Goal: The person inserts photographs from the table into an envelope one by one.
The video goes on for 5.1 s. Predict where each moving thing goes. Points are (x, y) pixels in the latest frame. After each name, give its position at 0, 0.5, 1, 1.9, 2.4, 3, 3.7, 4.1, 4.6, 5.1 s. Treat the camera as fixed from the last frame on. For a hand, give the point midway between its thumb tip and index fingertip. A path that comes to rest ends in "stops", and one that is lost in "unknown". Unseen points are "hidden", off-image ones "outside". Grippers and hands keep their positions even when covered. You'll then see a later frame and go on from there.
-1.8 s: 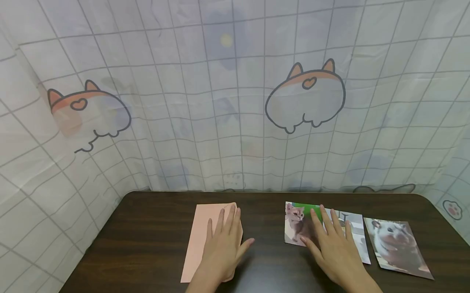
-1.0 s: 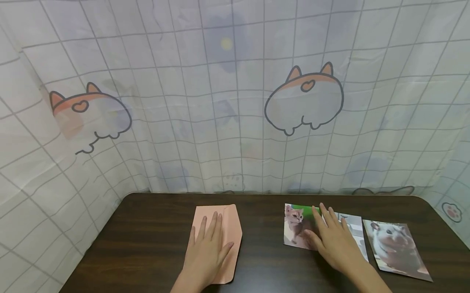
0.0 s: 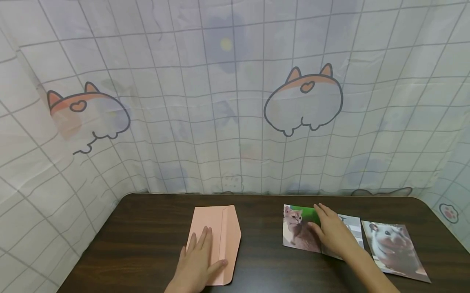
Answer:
left hand: (220, 240) (218, 243) (216, 245) (214, 245) (209, 244) (205, 243) (207, 243) (206, 240) stops

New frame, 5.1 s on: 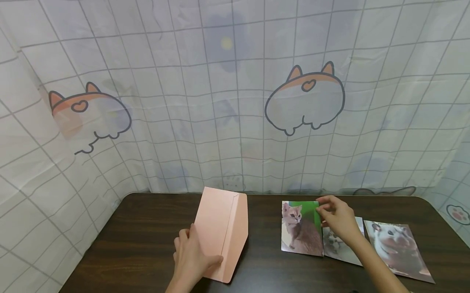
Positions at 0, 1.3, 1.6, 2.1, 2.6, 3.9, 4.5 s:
pink envelope: (220, 234) (225, 227) (225, 223) (225, 218) (227, 212) (239, 211) (243, 215)
ginger cat photo with green background: (302, 228) (300, 226) (299, 226) (298, 225) (296, 224) (288, 224) (284, 226)
left hand: (210, 237) (213, 230) (214, 226) (215, 222) (217, 218) (229, 217) (232, 220)
right hand: (313, 203) (313, 202) (314, 202) (313, 200) (313, 199) (307, 199) (303, 201)

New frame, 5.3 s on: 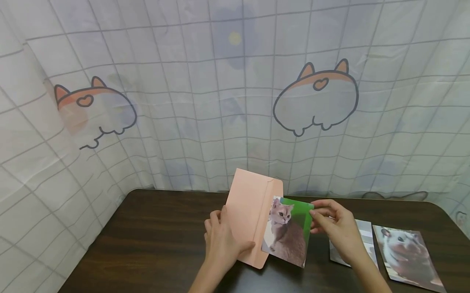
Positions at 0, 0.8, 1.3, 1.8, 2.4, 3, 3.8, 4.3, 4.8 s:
pink envelope: (251, 217) (256, 220) (259, 221) (260, 221) (261, 220) (264, 221) (266, 221) (268, 222) (272, 225)
ginger cat photo with green background: (287, 231) (286, 229) (286, 229) (284, 228) (280, 227) (278, 226) (278, 227) (280, 227) (282, 231)
left hand: (240, 222) (245, 224) (247, 225) (247, 225) (244, 222) (246, 223) (246, 223) (248, 225) (251, 227)
right hand: (307, 205) (307, 205) (306, 205) (305, 205) (302, 206) (299, 207) stops

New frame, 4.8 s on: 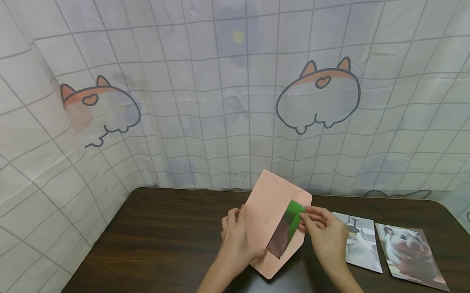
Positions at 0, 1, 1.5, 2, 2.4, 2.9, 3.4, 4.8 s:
pink envelope: (274, 222) (282, 225) (284, 226) (283, 226) (279, 226) (277, 227) (278, 226) (273, 223)
left hand: (253, 224) (262, 228) (262, 229) (261, 229) (258, 228) (257, 228) (257, 226) (253, 224)
right hand: (299, 207) (296, 209) (297, 209) (296, 207) (298, 207) (304, 204) (311, 199) (335, 196)

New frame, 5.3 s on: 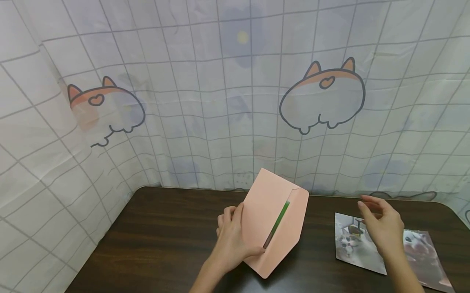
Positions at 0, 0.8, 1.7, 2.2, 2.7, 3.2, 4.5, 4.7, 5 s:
white and gray cat photo: (359, 243) (359, 243) (359, 243) (359, 243) (359, 243) (359, 242) (347, 236) (345, 235) (343, 234)
right hand: (355, 197) (369, 202) (373, 209) (370, 214) (368, 218) (370, 217) (367, 213) (364, 212) (360, 212)

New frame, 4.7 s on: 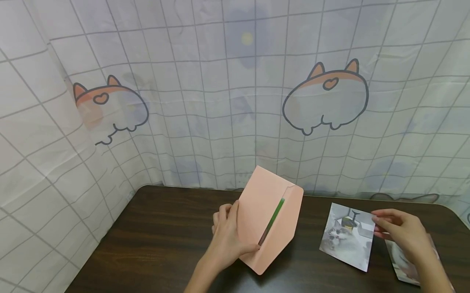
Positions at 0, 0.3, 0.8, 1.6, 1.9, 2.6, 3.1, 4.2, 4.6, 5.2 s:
white and gray cat photo: (348, 236) (345, 235) (342, 232) (336, 230) (333, 231) (319, 233) (312, 238) (303, 241) (298, 237) (293, 233)
right hand: (366, 213) (362, 213) (360, 212) (354, 210) (353, 209) (340, 208) (330, 211) (320, 213) (318, 212) (314, 210)

